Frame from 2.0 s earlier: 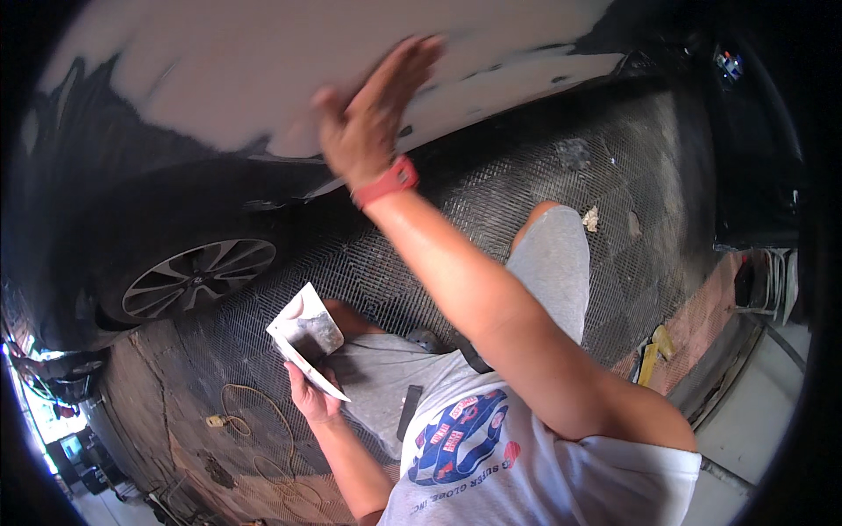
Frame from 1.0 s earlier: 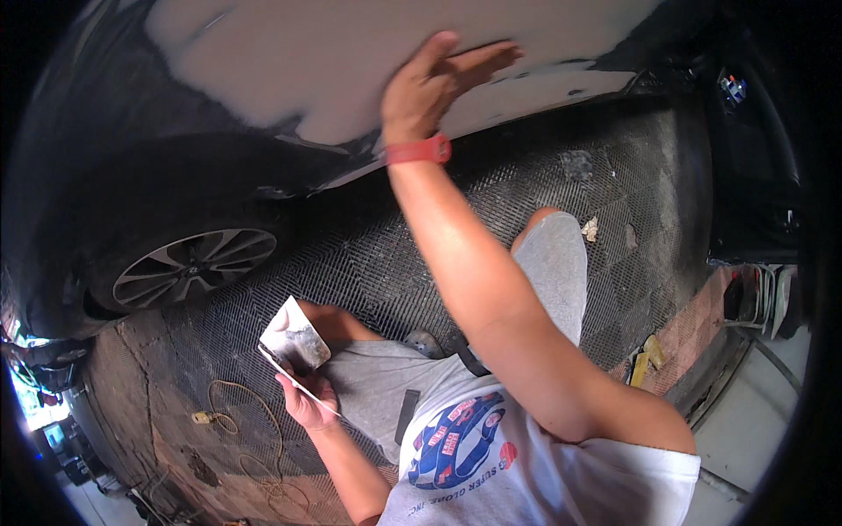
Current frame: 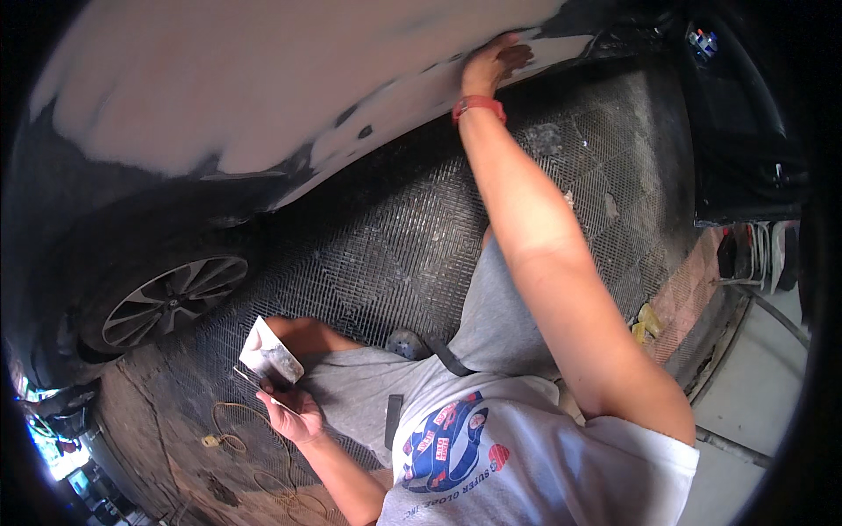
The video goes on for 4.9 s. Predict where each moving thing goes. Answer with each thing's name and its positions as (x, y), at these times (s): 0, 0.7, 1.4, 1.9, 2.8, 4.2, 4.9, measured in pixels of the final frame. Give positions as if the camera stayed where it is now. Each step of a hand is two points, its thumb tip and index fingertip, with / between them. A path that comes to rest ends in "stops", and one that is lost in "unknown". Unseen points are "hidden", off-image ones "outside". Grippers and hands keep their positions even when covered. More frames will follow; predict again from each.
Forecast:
shiny metal putty spreader: (266, 391) (265, 387) (268, 386) (379, 288) (394, 241) (270, 378) (271, 379)
stained gray metal putty spreader: (271, 354) (270, 350) (269, 345) (394, 225) (485, 200) (504, 84) (500, 72)
left hand: (262, 401)/(264, 387) (256, 393)/(264, 380) (253, 388)/(261, 373) (347, 283)/(362, 258) (372, 236)/(372, 217) (252, 390)/(256, 372) (253, 390)/(258, 373)
right hand: (507, 36)/(523, 51) (362, 97)/(422, 90) (397, 73)/(451, 78) (409, 225)/(393, 209) (493, 224)/(463, 196) (505, 113)/(480, 81) (505, 97)/(476, 66)

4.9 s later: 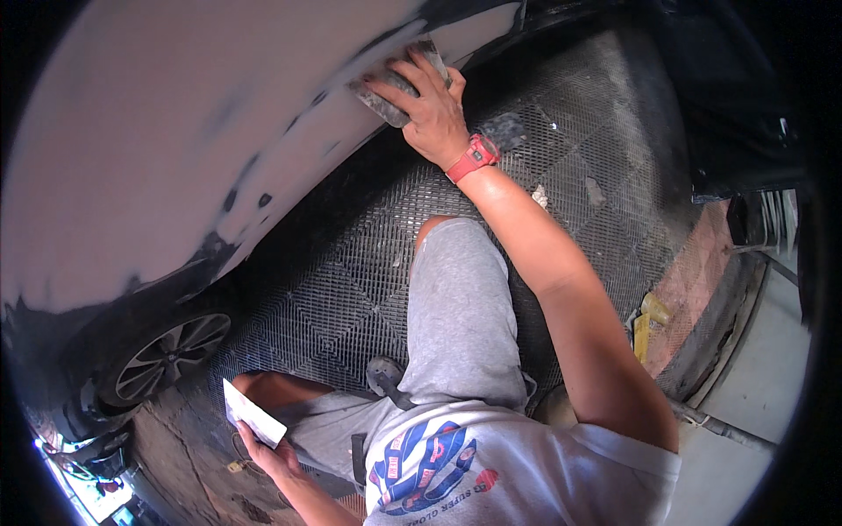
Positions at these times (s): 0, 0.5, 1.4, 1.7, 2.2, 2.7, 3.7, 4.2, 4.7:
shiny metal putty spreader: (253, 414) (251, 412) (251, 411) (253, 413) (253, 412) (253, 411) (251, 408) (259, 375) (301, 292)
stained gray metal putty spreader: (401, 84) (419, 110) (376, 102) (376, 109) (395, 85) (396, 130) (423, 62) (401, 136) (352, 286)
left hand: (237, 425)/(243, 409) (234, 424)/(240, 408) (234, 424)/(240, 407) (235, 427)/(242, 411) (235, 423)/(242, 407) (236, 422)/(241, 406) (235, 422)/(240, 404) (243, 389)/(242, 372) (278, 296)/(284, 277)
right hand: (417, 110)/(369, 87) (432, 134)/(390, 112) (396, 131)/(346, 110) (387, 132)/(347, 120) (411, 118)/(369, 88) (414, 150)/(374, 131) (437, 91)/(401, 62) (417, 166)/(379, 140) (376, 295)/(325, 293)

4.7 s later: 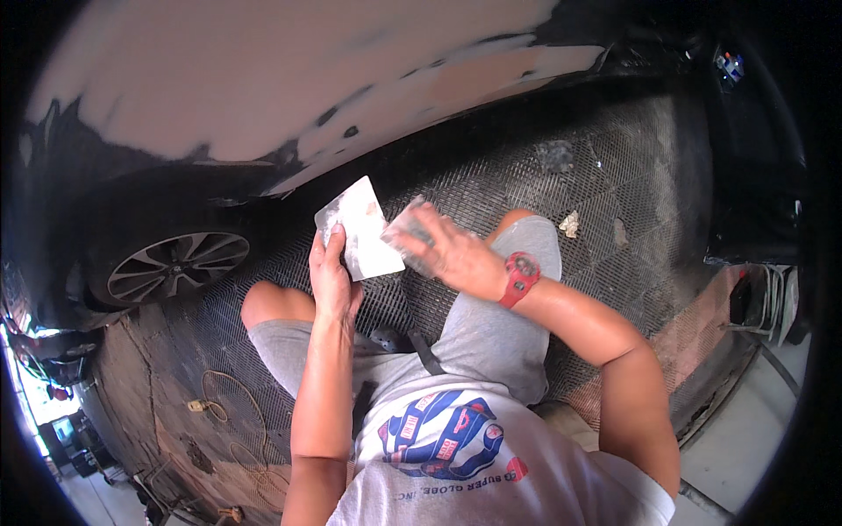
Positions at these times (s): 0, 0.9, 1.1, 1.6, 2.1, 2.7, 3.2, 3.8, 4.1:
shiny metal putty spreader: (359, 231) (279, 336) (274, 332) stops
stained gray metal putty spreader: (416, 237) (404, 130) (390, 122) (398, 128) (391, 143) (400, 123) (399, 116) (433, 110) (424, 118)
left hand: (337, 227)/(345, 213) (256, 335)/(261, 318) (252, 335)/(257, 319) (252, 333)/(258, 317) (252, 335)/(258, 318) (250, 337)/(256, 321) stops
right hand: (433, 253)/(391, 235) (415, 155)/(382, 126) (393, 146)/(357, 128) (408, 149)/(369, 125) (400, 163)/(365, 143) (405, 144)/(371, 126) (407, 143)/(371, 114) (438, 137)/(408, 108) (426, 138)/(396, 119)

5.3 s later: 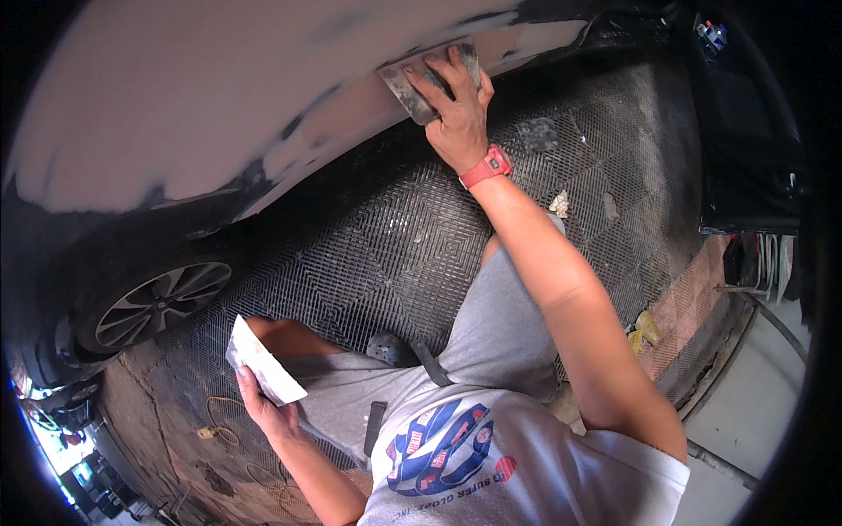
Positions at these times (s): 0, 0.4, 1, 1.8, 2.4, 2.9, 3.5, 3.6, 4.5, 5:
shiny metal putty spreader: (264, 362) (268, 363) (284, 348) (324, 261) (340, 275) (294, 267) (270, 362) stops
stained gray metal putty spreader: (432, 80) (419, 113) (406, 112) (386, 281) (393, 215) (389, 266) (362, 139) (348, 128) (353, 122) (352, 120)
left hand: (240, 370)/(245, 350) (245, 371)/(248, 351) (259, 353)/(263, 331) (298, 273)/(299, 260) (312, 273)/(311, 260) (275, 288)/(276, 284) (247, 370)/(252, 352) stops
right hand: (434, 105)/(407, 77) (421, 134)/(395, 115) (428, 110)/(399, 85) (411, 293)/(366, 295) (418, 231)/(374, 215) (418, 279)/(367, 277) (376, 169)/(335, 142) (363, 157)/(318, 139) (372, 154)/(323, 129) (366, 150)/(318, 127)

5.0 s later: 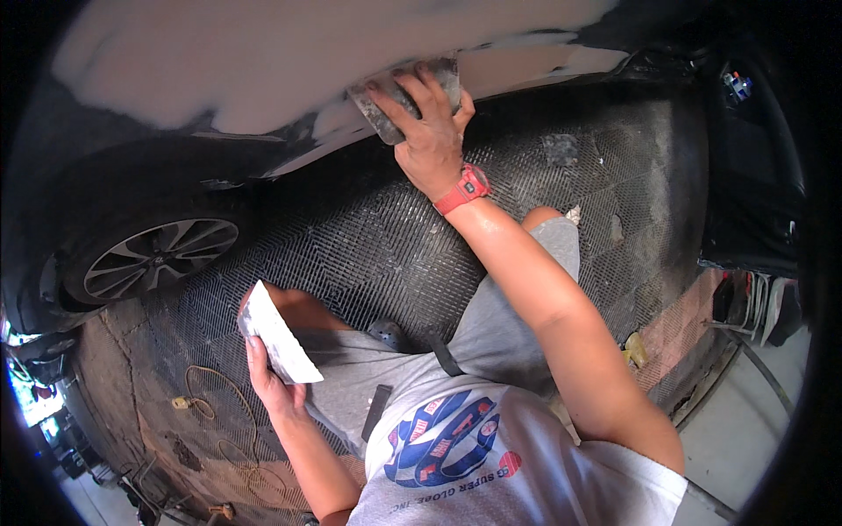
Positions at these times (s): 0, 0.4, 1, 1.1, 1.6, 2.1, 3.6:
stained gray metal putty spreader: (405, 99) (412, 134) (389, 135) (405, 142) (396, 100) (425, 113) (441, 121)
right hand: (411, 131)/(372, 97) (418, 158)/(385, 130) (396, 160)/(365, 136) (408, 164)/(381, 138) (400, 131)/(365, 103) (426, 144)/(396, 109) (441, 143)/(420, 119)

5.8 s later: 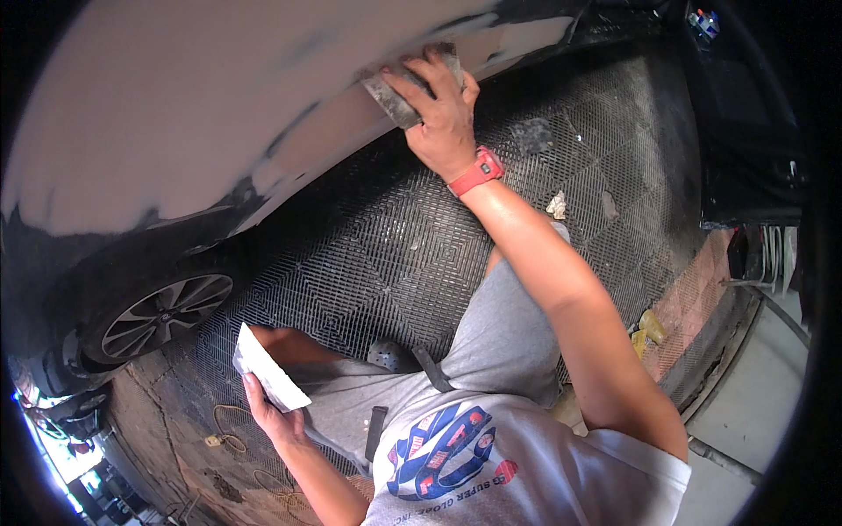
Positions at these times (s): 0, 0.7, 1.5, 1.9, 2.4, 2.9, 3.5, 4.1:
stained gray metal putty spreader: (413, 85) (466, 78) (456, 100) (437, 88) (489, 73) (466, 91) (408, 89) (438, 98)
right hand: (410, 107)/(387, 80) (468, 108)/(444, 75) (457, 124)/(435, 101) (438, 110)/(413, 84) (489, 96)/(473, 68) (467, 112)/(447, 90) (414, 118)/(377, 88) (440, 127)/(413, 95)

